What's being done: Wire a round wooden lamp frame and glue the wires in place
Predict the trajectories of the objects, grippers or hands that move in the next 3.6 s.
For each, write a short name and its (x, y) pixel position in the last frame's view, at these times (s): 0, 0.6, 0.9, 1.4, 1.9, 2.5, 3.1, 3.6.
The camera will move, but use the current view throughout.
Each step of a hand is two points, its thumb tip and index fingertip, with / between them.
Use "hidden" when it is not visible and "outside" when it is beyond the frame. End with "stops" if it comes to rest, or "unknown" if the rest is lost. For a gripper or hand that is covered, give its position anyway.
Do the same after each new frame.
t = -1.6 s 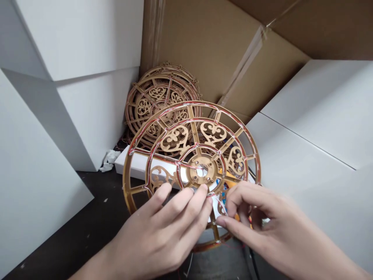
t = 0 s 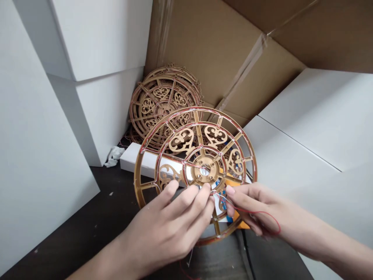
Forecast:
round wooden lamp frame with red and white wires: (203, 170) (199, 169) (195, 164) (202, 168) (206, 169) (213, 173) (212, 174) (203, 172)
left hand: (200, 219)/(213, 201) (201, 216)/(210, 194) (199, 214)/(207, 190) (201, 217)/(212, 199) (203, 220)/(215, 206) (208, 230)/(221, 211) (205, 230)/(219, 212) (208, 232)/(211, 194)
right hand: (220, 190)/(232, 217) (224, 196)/(227, 207) (223, 208)/(214, 197) (223, 197)/(228, 191) (227, 195)/(237, 207) (245, 203)/(253, 215) (247, 195)/(251, 200) (235, 214)/(232, 210)

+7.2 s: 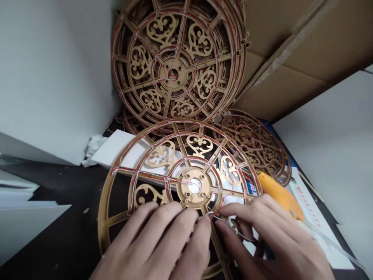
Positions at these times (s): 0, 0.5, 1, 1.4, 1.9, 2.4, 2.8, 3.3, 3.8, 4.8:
round wooden lamp frame with red and white wires: (195, 186) (198, 186) (203, 186) (202, 186) (201, 184) (201, 183) (202, 183) (202, 183) (201, 187) (204, 181)
left hand: (185, 247)/(204, 222) (211, 219)/(215, 205) (220, 206)/(223, 222) (214, 205)/(214, 219) (212, 206)/(214, 221) (213, 205)/(216, 223) (212, 210)/(217, 224) (211, 214)/(217, 228) (211, 218)/(218, 215) (202, 210)/(214, 214)
right hand: (230, 216)/(223, 214) (229, 230)/(219, 223) (231, 229)/(226, 230) (230, 222)/(227, 231) (226, 219)/(224, 229) (228, 214)/(224, 225) (229, 212)/(224, 224) (230, 211)/(222, 217) (230, 211)/(236, 222) (222, 195)/(234, 204)

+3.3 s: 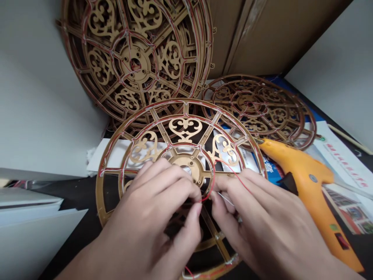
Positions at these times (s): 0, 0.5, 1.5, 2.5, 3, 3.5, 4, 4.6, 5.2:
left hand: (191, 200)/(199, 212) (192, 204)/(200, 200) (186, 197)/(200, 198) (193, 199)/(206, 202) (194, 197)/(206, 207) (195, 209)/(207, 209) (185, 257)/(206, 229) (176, 266)/(205, 235) (169, 259)/(201, 230)
right hand: (217, 193)/(213, 199) (217, 193)/(225, 203) (209, 178)/(224, 184) (205, 184)/(219, 184) (207, 182)/(216, 183) (211, 177)/(222, 182) (215, 174)/(217, 180) (200, 189)/(207, 197) (201, 191)/(211, 196)

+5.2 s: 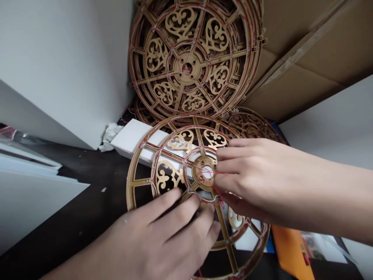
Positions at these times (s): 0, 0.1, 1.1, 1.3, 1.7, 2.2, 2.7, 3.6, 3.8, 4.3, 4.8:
left hand: (196, 244)/(218, 226) (197, 246)/(219, 226) (197, 246)/(215, 229) (196, 244)/(215, 227) outside/(227, 275) unknown
right hand: (220, 192)/(232, 198) (218, 191)/(231, 198) (223, 188)/(235, 194) (222, 187)/(232, 193) (293, 194)/(264, 187) unknown

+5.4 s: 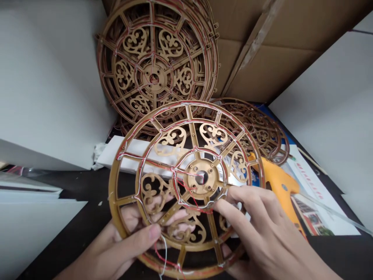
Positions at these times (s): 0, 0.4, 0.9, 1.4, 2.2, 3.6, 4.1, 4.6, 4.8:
round wooden lamp frame with red and white wires: (201, 178) (201, 174) (201, 172) (198, 171) (194, 168) (189, 165) (192, 169) stops
left hand: (163, 223)/(175, 199) (162, 231)/(178, 206) (161, 242)/(177, 219) (153, 237)/(175, 225) (147, 234)/(164, 210) (154, 218)/(165, 195) (156, 215)/(169, 197) (155, 217)/(170, 200) (155, 215)/(168, 197)
right hand: (233, 230)/(213, 206) (234, 233)/(214, 205) (232, 237)/(214, 209) (225, 233)/(210, 207) (224, 226)/(210, 200) (204, 239)/(211, 192) (225, 201)/(215, 189) (223, 195)/(212, 192) (213, 190)/(215, 198)

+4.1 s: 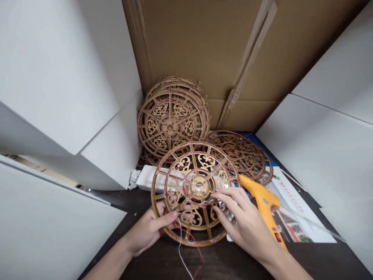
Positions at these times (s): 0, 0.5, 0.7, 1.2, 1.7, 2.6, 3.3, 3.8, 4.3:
left hand: (180, 214)/(185, 205) (179, 214)/(187, 206) (179, 213)/(185, 204) (179, 214)/(185, 205) (179, 215)/(182, 208) (178, 216)/(181, 209) (178, 217)/(181, 210) (178, 217)/(178, 213) (179, 213)/(185, 202)
right hand: (220, 206)/(213, 198) (217, 201)/(212, 201) (212, 199)/(214, 205) (208, 198)/(213, 204) (210, 199)/(215, 203) (210, 198)/(212, 203) (208, 197)/(210, 202) (208, 205)/(207, 202) (219, 197)/(218, 200)

